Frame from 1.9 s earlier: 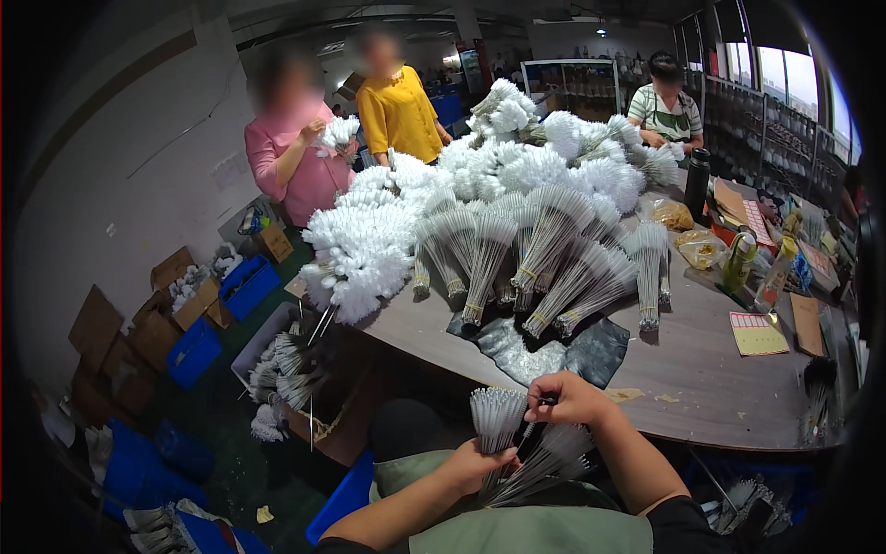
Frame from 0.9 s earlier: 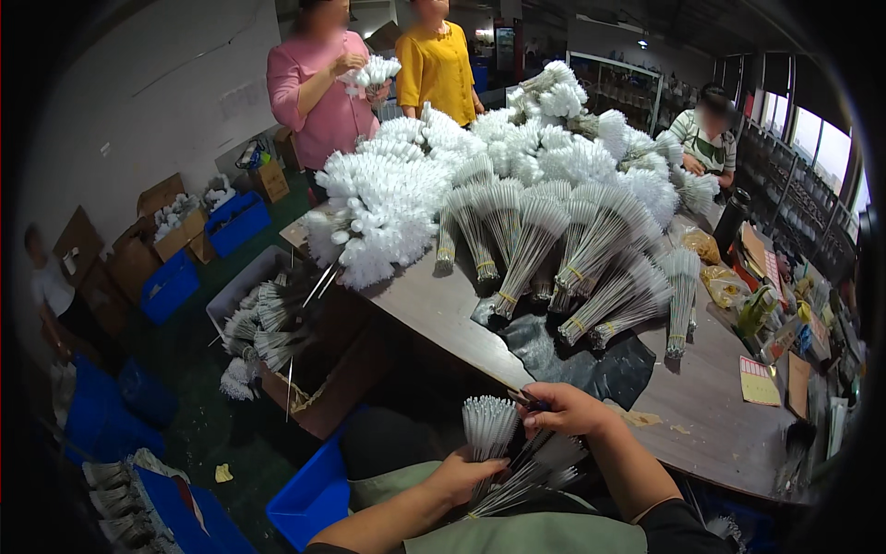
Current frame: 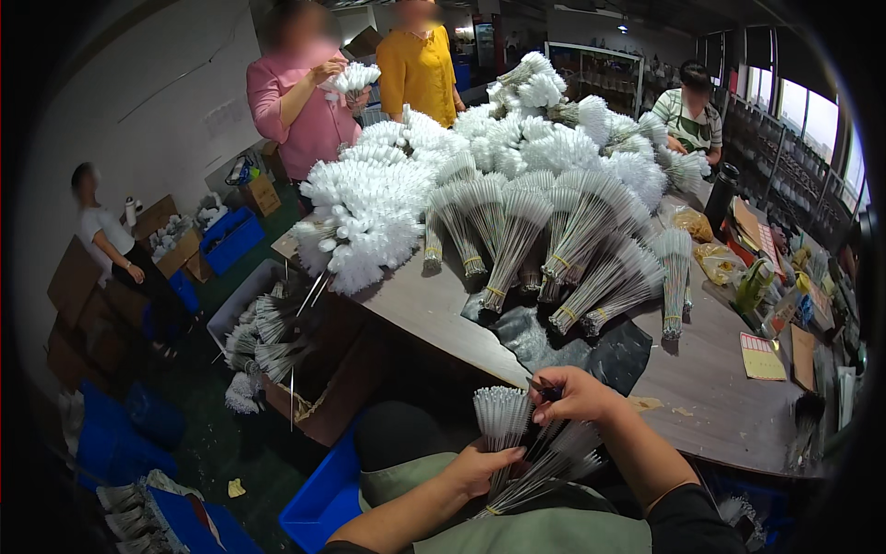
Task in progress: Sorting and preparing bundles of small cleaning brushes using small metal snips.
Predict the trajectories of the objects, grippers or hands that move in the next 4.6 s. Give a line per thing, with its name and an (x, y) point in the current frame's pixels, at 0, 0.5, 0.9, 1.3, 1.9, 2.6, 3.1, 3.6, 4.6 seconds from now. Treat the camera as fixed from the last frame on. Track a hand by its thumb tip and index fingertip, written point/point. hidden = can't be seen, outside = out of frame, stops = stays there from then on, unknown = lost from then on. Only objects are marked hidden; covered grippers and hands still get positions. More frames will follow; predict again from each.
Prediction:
bundle of thin white wire brushes with yellow band: (518, 453) (519, 452) (499, 454) (507, 462) (510, 459) (510, 457) (508, 454) stops
small metal snips with blue handle: (545, 389) (547, 384) (536, 377) (541, 387) (540, 386) (539, 381) (541, 379) (558, 341) (523, 443)
left hand: (520, 451)/(525, 434) (514, 452)/(516, 438) (499, 451)/(499, 440) (505, 456)/(503, 445) (505, 454)/(503, 446) (505, 452)/(504, 442) (507, 450)/(505, 440) (509, 449)/(507, 437) (502, 449)/(505, 440)
right hand: (535, 421)/(540, 404) (536, 418)/(534, 395) (525, 411)/(521, 391) (528, 417)/(533, 406) (526, 414)/(529, 402) (525, 409)/(526, 401) (527, 408)/(527, 401) (560, 354)/(543, 362) (533, 443)/(519, 472)

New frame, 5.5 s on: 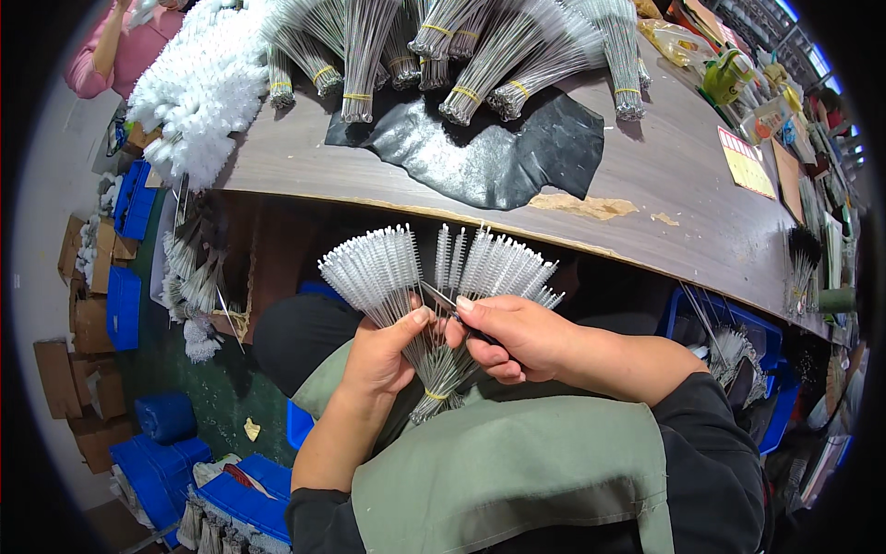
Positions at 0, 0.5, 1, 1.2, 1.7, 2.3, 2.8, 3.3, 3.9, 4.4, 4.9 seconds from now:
small metal snips with blue handle: (447, 302) (450, 303) (422, 188) (434, 183) (437, 197) (439, 146) (456, 301) (454, 305) (455, 305) (462, 303) (453, 313)
left hand: (423, 311)/(431, 297) (425, 313)/(433, 301) (442, 316)/(436, 305) (428, 317)/(426, 301) (427, 313)/(426, 302) (424, 315)/(422, 303) (423, 321)/(417, 307) stops
right hand: (461, 302)/(456, 345) (465, 301)/(461, 343) (418, 231)/(424, 205) (426, 247)/(423, 223) (426, 252)/(438, 233) (453, 177)/(447, 174) (472, 322)/(491, 331) (473, 325)/(492, 333) stops

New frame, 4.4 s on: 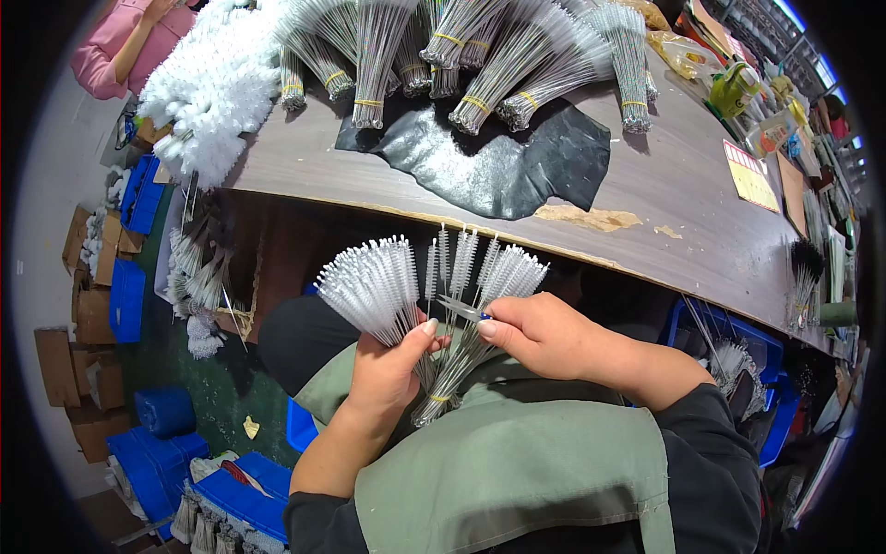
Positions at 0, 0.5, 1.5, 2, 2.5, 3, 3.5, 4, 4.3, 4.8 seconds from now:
small metal snips with blue handle: (467, 310) (458, 319) (449, 237) (451, 220) (444, 224) (439, 238) (436, 224) (442, 232) stops
right hand: (482, 331)/(502, 339) (479, 335)/(497, 337) (440, 264)/(437, 243) (442, 256)/(443, 239) (430, 255)/(429, 239) (434, 273)/(430, 255) (432, 260)/(425, 235) (434, 263)/(439, 246) (441, 258)/(435, 246) (437, 275)/(427, 252)

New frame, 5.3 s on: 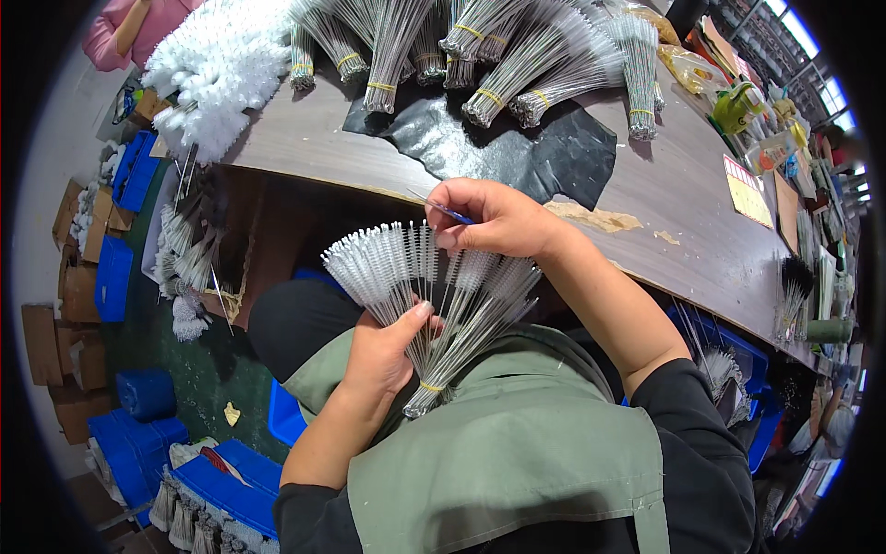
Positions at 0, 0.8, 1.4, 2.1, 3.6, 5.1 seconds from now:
small metal snips with blue handle: (447, 212) (426, 199) (448, 198) (444, 196) (425, 208) (440, 195)
right hand: (445, 246)/(436, 225) (411, 237)/(431, 233) (437, 247)/(445, 228) (428, 245)/(431, 232) (423, 237)/(414, 227) (426, 245)/(428, 229)

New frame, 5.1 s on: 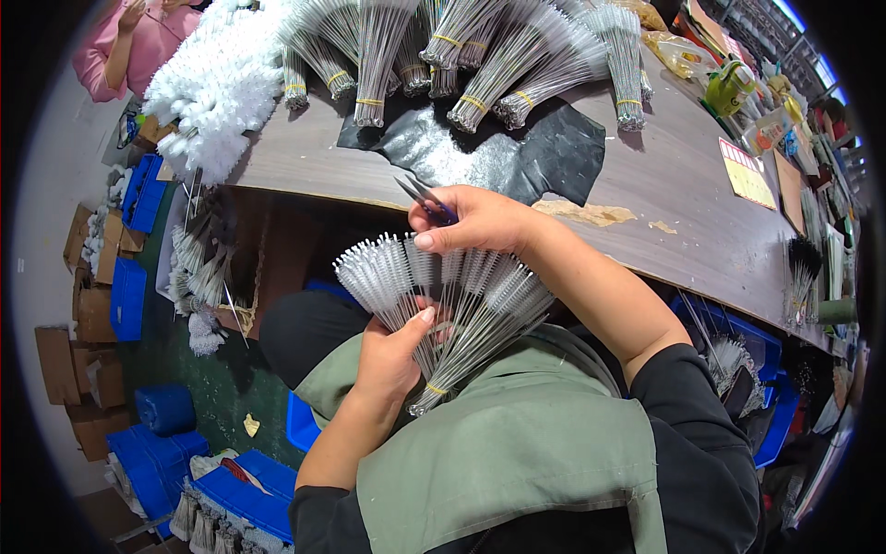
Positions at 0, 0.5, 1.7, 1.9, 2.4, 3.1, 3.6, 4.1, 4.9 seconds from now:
bundle of thin white wire brushes with yellow band: (439, 314) (439, 316) (433, 311) (433, 313) (452, 316) (464, 309) (457, 309) stops
small metal snips with blue handle: (428, 202) (430, 203) (437, 185) (444, 188) (442, 202) (457, 204) stops
left hand: (427, 314)/(425, 302) (428, 313)/(424, 298) (419, 308)/(414, 297) (421, 310)/(417, 298) (444, 316)/(441, 306) (455, 317)/(451, 293) (441, 310)/(445, 297) stops
right hand: (417, 251)/(420, 235) (417, 255)/(413, 234) (414, 233)/(404, 218) (424, 231)/(417, 219) (427, 225)/(429, 215) (439, 248)/(442, 236) stops

